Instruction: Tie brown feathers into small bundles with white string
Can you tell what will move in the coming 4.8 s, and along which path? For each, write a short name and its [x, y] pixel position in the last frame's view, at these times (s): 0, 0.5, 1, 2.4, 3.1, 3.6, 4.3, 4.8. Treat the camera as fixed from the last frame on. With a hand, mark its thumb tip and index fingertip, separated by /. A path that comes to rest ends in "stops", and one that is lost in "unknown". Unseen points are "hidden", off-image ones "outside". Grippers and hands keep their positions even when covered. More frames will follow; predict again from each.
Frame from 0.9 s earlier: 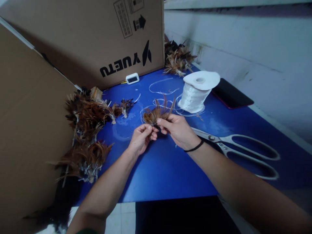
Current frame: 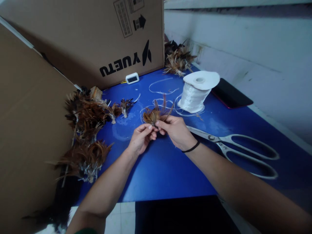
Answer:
left hand: [153, 126]/[154, 128] [149, 123]/[149, 125] [151, 125]/[151, 126] [151, 124]/[152, 128] [153, 126]/[154, 129] stops

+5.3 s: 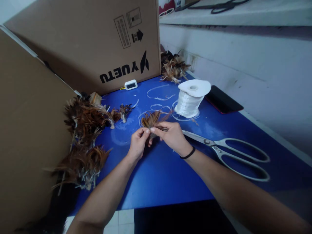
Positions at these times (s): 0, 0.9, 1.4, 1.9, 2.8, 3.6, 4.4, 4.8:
right hand: [153, 129]/[152, 130] [151, 131]/[151, 132] [152, 128]/[153, 131] [151, 129]/[153, 132] [151, 130]/[151, 133] [150, 128]/[155, 134] [150, 129]/[152, 132] [153, 135]/[154, 135]

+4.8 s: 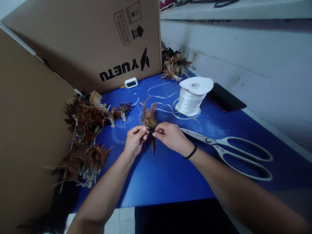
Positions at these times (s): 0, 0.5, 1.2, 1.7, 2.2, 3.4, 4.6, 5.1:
single dark brown feather: [154, 146] [156, 150] [153, 131] [152, 134] hidden hidden hidden hidden
left hand: [147, 128]/[148, 129] [145, 126]/[145, 127] [145, 126]/[145, 127] [149, 129]/[150, 130] [147, 128]/[149, 129] [149, 130]/[151, 133] [150, 134]/[151, 138] [151, 135]/[152, 138]
right hand: [153, 134]/[155, 133] [157, 140]/[157, 142] [156, 127]/[158, 127] [154, 128]/[156, 127] [152, 134]/[155, 138] [154, 123]/[156, 121] [153, 127]/[154, 125] [152, 129]/[153, 126]

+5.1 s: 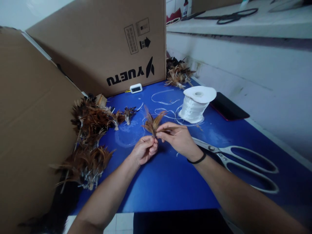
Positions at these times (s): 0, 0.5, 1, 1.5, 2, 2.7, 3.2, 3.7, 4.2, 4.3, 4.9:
right hand: [156, 134]/[157, 131] [154, 136]/[153, 136] [154, 134]/[156, 140] [155, 134]/[156, 140] [153, 136]/[155, 133] [155, 135]/[155, 136] [156, 134]/[155, 138] [155, 135]/[156, 137] [155, 136]/[155, 142] [156, 135]/[155, 141] [157, 134]/[157, 136]

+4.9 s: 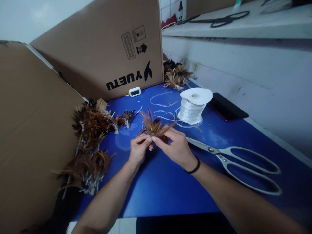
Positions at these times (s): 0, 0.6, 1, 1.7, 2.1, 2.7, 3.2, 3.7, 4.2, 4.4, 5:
small bunch of brown feathers: [153, 128] [151, 127] [150, 127] [149, 126] [150, 126] [142, 124] [151, 127] [152, 126] [153, 127] stops
left hand: [153, 138]/[154, 144] [151, 138]/[153, 140] [151, 138]/[153, 141] [151, 137]/[152, 140] [152, 138]/[153, 140] [147, 136]/[148, 139] [153, 138]/[155, 142] [154, 138]/[156, 141] [155, 138]/[156, 140] [155, 139]/[156, 141] [157, 140]/[158, 142]
right hand: [156, 137]/[155, 139] [155, 136]/[153, 139] [155, 137]/[154, 138] [154, 138]/[152, 139] [156, 135]/[154, 136] [165, 126]/[167, 127] [155, 132]/[157, 134] [157, 134]/[157, 135] [157, 134]/[157, 135] [157, 134]/[157, 136] [157, 135]/[160, 139]

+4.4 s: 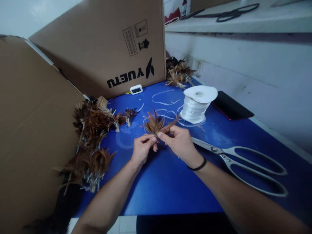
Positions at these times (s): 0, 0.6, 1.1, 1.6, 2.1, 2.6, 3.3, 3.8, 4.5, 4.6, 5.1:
right hand: [159, 133]/[159, 134] [159, 134]/[162, 138] [159, 134]/[162, 138] [161, 128]/[160, 134] [156, 135]/[154, 135] [160, 132]/[158, 132] [160, 135]/[158, 138] [160, 137]/[159, 142] [157, 139]/[156, 140] [158, 136]/[156, 140] [160, 134]/[159, 138]

